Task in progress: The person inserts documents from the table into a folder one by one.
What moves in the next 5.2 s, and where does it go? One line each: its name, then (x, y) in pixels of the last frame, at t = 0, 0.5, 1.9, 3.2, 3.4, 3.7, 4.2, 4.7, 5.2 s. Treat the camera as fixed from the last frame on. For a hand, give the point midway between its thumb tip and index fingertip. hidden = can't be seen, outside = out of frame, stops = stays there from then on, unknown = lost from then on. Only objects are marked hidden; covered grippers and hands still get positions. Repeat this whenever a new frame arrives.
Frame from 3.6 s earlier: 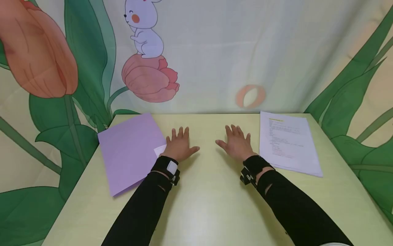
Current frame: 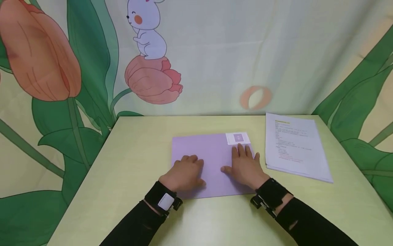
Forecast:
purple folder: (212, 163) (213, 164) (215, 161) (215, 160) (215, 159) (215, 158) (214, 155) (209, 155) (190, 156)
left hand: (202, 172) (193, 147) (188, 177) (185, 157) (188, 157) (208, 169) (226, 164) (211, 148) (154, 136)
right hand: (227, 156) (223, 185) (240, 154) (239, 149) (240, 145) (240, 143) (239, 136) (222, 156) (225, 163)

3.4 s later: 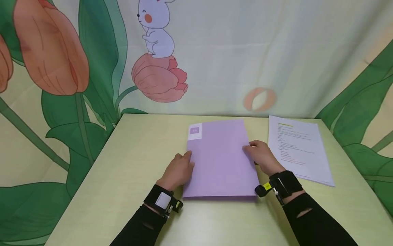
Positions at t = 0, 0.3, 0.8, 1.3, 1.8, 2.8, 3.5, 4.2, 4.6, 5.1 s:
purple folder: (219, 158) (219, 157) (219, 154) (214, 153) (196, 154) (197, 154) (200, 158) stops
left hand: (192, 156) (211, 168) (230, 163) (217, 146) (161, 132) (163, 156) (193, 162) (198, 160) (199, 162) (200, 163)
right hand: (244, 145) (243, 144) (244, 136) (226, 156) (228, 163) (234, 163) (229, 170) (210, 159) (208, 161) (209, 163)

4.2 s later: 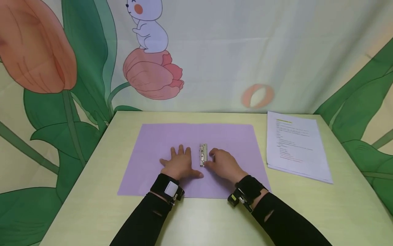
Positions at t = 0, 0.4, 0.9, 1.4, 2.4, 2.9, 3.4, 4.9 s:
right hand: (207, 158) (205, 161) (206, 162) (206, 163) (203, 152) (207, 141) (218, 157) (228, 162)

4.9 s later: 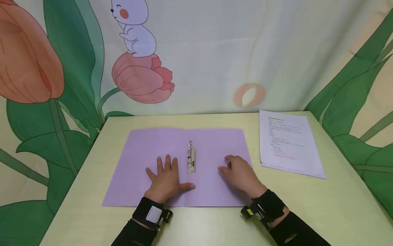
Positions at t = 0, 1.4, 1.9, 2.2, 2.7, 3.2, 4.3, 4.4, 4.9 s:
printed text sheet: (289, 142) (282, 143) (272, 141) (271, 140) (272, 140) (271, 139) (272, 135) (274, 131) (260, 126)
right hand: (222, 162) (298, 162) (287, 160) (287, 157) (287, 157) (291, 155) (295, 148) (297, 148) (283, 148)

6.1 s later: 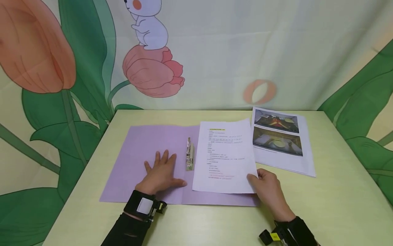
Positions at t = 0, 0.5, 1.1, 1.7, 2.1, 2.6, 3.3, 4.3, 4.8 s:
printed text sheet: (225, 155) (226, 154) (222, 159) (218, 159) stops
right hand: (247, 174) (248, 173) (244, 175) (239, 176) (252, 174) (265, 164) (299, 160) (299, 161) (303, 156)

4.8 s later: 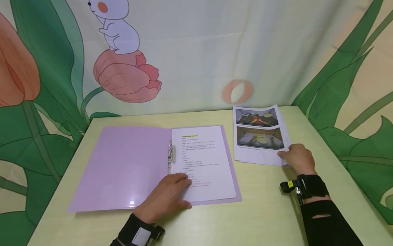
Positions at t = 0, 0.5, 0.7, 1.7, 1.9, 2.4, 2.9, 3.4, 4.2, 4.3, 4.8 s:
sheet with two photos: (260, 135) (263, 124) (258, 123) (210, 154) (209, 155) (202, 158) stops
left hand: (191, 191) (190, 191) (189, 192) (178, 196) (176, 188) (172, 178) (169, 176) (172, 181) (183, 192) stops
right hand: (281, 151) (284, 145) (278, 146) (233, 171) (232, 173) (227, 176) (226, 175) (227, 175) (228, 175) (230, 174) (246, 159)

